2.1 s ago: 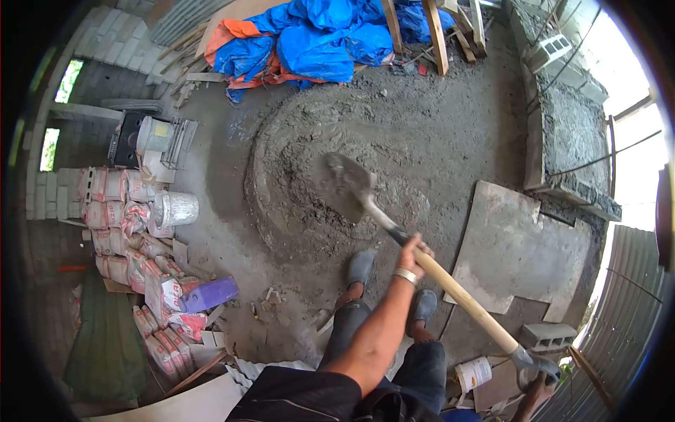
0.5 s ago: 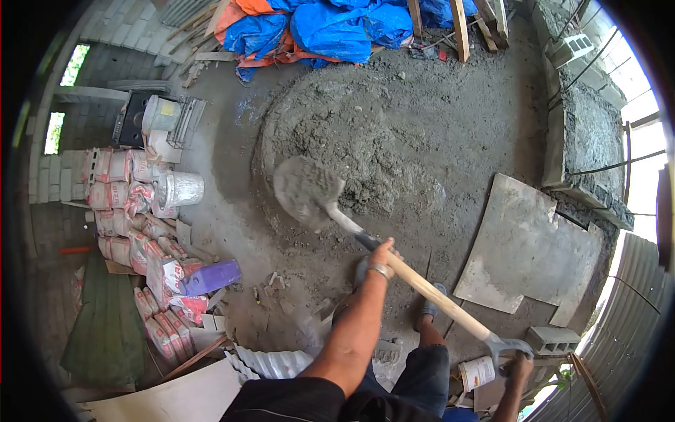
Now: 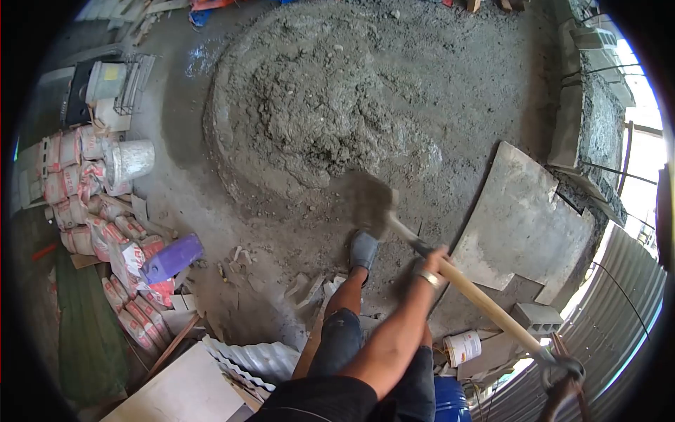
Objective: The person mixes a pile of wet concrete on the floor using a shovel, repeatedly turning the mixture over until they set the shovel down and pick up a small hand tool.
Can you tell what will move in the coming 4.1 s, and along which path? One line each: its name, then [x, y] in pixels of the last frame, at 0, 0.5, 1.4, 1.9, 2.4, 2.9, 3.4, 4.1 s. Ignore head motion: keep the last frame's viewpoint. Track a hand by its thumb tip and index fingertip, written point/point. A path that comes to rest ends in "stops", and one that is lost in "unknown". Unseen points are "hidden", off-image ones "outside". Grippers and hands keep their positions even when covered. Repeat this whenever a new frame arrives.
wooden-handled shovel: [456, 276] [354, 263] [399, 232] [452, 281] [503, 332] [516, 271] [414, 200] [398, 150]
left hand: [442, 245]/[441, 253] [338, 230]/[335, 234] [386, 179]/[346, 169] [433, 227]/[413, 220] [498, 289]/[492, 296] [517, 242]/[513, 250] [397, 168]/[393, 174] [380, 125]/[347, 124]
right hand: [566, 364]/[565, 361] [476, 338]/[475, 341] [525, 376]/[509, 391] [558, 402]/[537, 408] outside/[540, 414] [570, 391]/[570, 389] [541, 296]/[540, 299] [569, 307]/[540, 294]

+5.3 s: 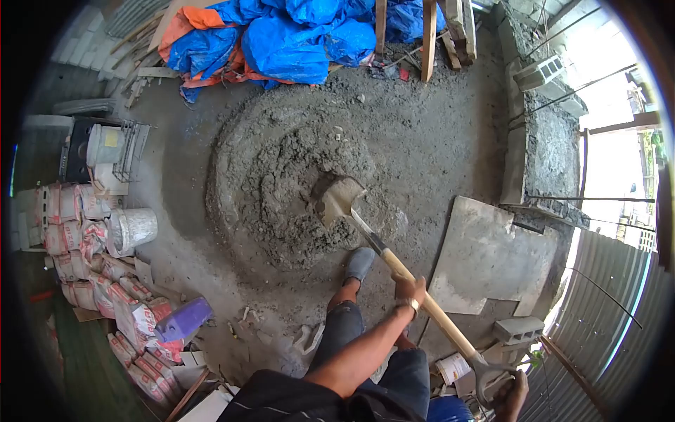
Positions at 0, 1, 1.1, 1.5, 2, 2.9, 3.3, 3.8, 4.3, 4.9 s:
wooden-handled shovel: [417, 292] [482, 324] [470, 315] [377, 300] [377, 301] [430, 309] [357, 308] [373, 289] [453, 298] [441, 204]
left hand: [418, 274]/[393, 271] [480, 305]/[478, 308] [466, 297]/[464, 301] [367, 281]/[365, 283] [371, 283]/[361, 281] [418, 289]/[417, 294] [345, 286]/[343, 290] [370, 275]/[363, 279] [451, 271]/[447, 277] [420, 182]/[419, 186]
right hand: [520, 368]/[511, 374] [551, 386]/[552, 384] [551, 375]/[551, 374] [471, 342]/[472, 343] [452, 362]/[452, 365] [535, 354]/[535, 352] [451, 344]/[449, 345] [452, 369]/[450, 372] [520, 361]/[518, 362] [546, 255]/[546, 255]

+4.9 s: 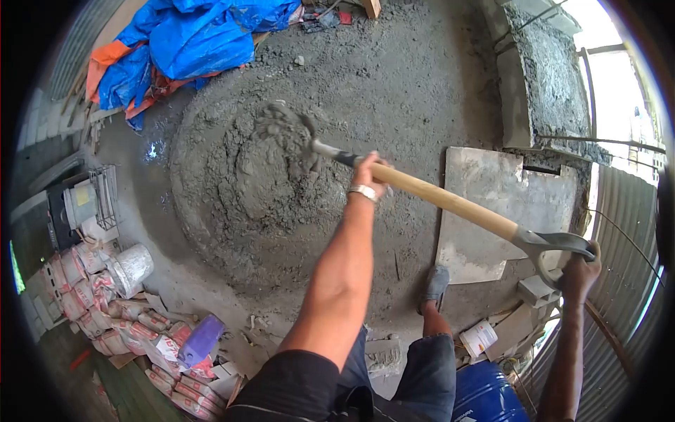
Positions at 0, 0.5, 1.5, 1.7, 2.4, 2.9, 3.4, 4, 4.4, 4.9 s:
wooden-handled shovel: [411, 185] [390, 283] [372, 161] [325, 186] [448, 250] [426, 134] [366, 141] [238, 273] [229, 375] [285, 412]
left hand: [379, 152]/[380, 159] [320, 214]/[327, 228] [326, 129]/[328, 135] [288, 154]/[292, 159] [427, 197]/[420, 202] [407, 102]/[405, 106] [351, 111]/[351, 116] [236, 208]/[240, 215] [244, 289]/[251, 287] [294, 313]/[300, 312]
right hand: [583, 249]/[583, 247] [542, 362]/[554, 369] [551, 196]/[557, 194] [543, 228]/[555, 229] [574, 350]/[573, 350] [596, 265]/[596, 267] [545, 243]/[544, 252] unknown

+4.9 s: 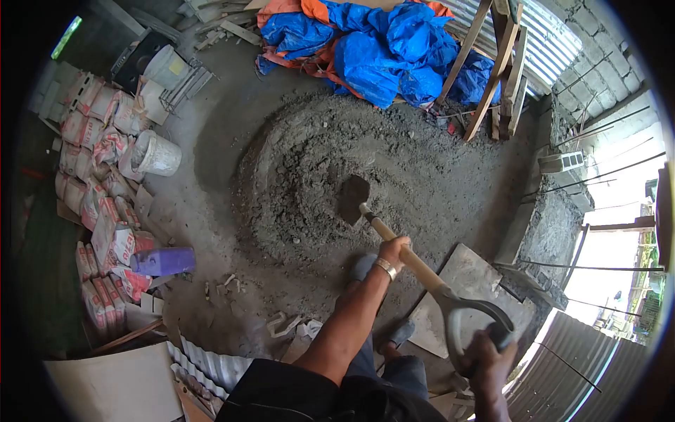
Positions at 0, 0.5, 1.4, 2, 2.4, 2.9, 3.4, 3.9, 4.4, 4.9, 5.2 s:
wooden-handled shovel: [413, 263] [413, 251] [456, 295] [482, 333] [413, 276] [379, 285] [397, 289] [451, 324] [364, 291] [360, 274] [383, 289]
left hand: [409, 236]/[407, 239] [417, 241]/[417, 247] [423, 262]/[419, 264] [484, 313]/[481, 317] [397, 251]/[395, 253] [383, 259]/[376, 262] [400, 266]/[395, 270] [451, 308]/[448, 312] [353, 269]/[350, 272] [358, 250]/[351, 252] [386, 266]/[381, 266]
right hand: [493, 336]/[493, 337] [550, 369]/[551, 354] [517, 360]/[514, 349] [530, 417]/[530, 417] [482, 336]/[483, 337] [446, 363]/[447, 366] [469, 365]/[468, 366] [518, 395]/[522, 394] [442, 346]/[441, 347] [416, 376]/[416, 378] [454, 367]/[453, 367]

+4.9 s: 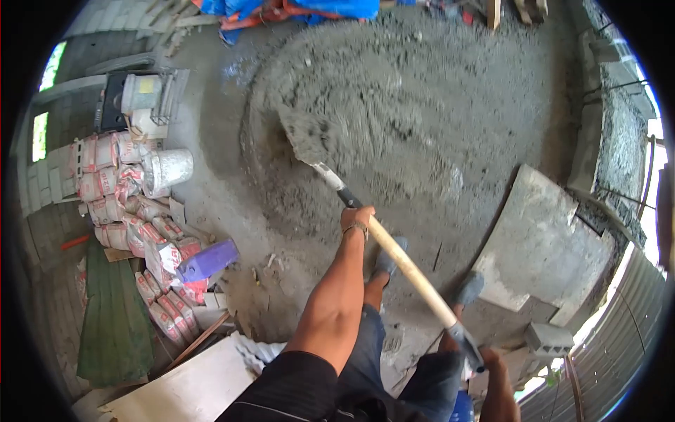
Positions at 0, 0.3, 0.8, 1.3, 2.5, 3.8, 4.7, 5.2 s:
wooden-handled shovel: [386, 242] [410, 270] [533, 284] [451, 193] [536, 233] [429, 177] [545, 148] [376, 64]
left hand: [371, 213]/[363, 218] [404, 242]/[398, 241] [540, 259]/[535, 261] [435, 162]/[432, 164] [540, 207]/[535, 212] [378, 121]/[384, 130] [538, 119]/[536, 128] [353, 63]/[355, 68]
right hand: [471, 362]/[473, 362] [516, 358]/[516, 355] [564, 413]/[564, 410] [565, 295]/[563, 295] [574, 379]/[575, 380] unknown

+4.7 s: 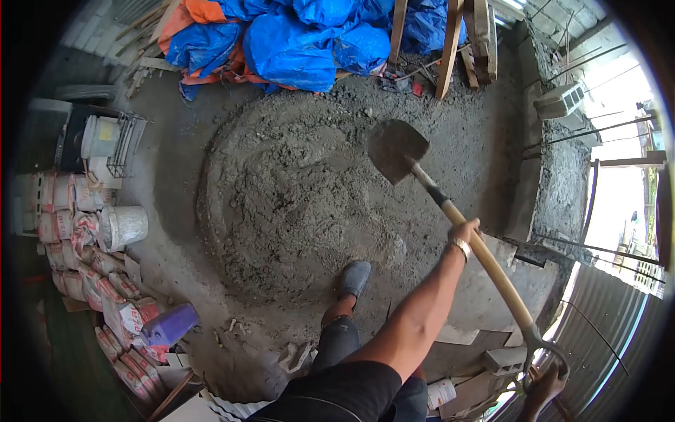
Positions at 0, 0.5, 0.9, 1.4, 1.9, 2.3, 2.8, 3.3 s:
wooden-handled shovel: [477, 245] [344, 211] [391, 321] [485, 260] [390, 177] [364, 266] [339, 374] [88, 377]
left hand: [474, 217]/[471, 224] [317, 179]/[318, 184] [340, 257]/[344, 264] [482, 231]/[478, 236] [365, 145]/[366, 151] [321, 213]/[325, 221] [315, 287]/[322, 288] [139, 299]/[151, 309]
right hand: [554, 362]/[556, 357] [506, 271]/[513, 267] [524, 407]/[535, 414] [550, 363]/[551, 362] [504, 234]/[507, 229] [483, 345]/[492, 346] outside unknown

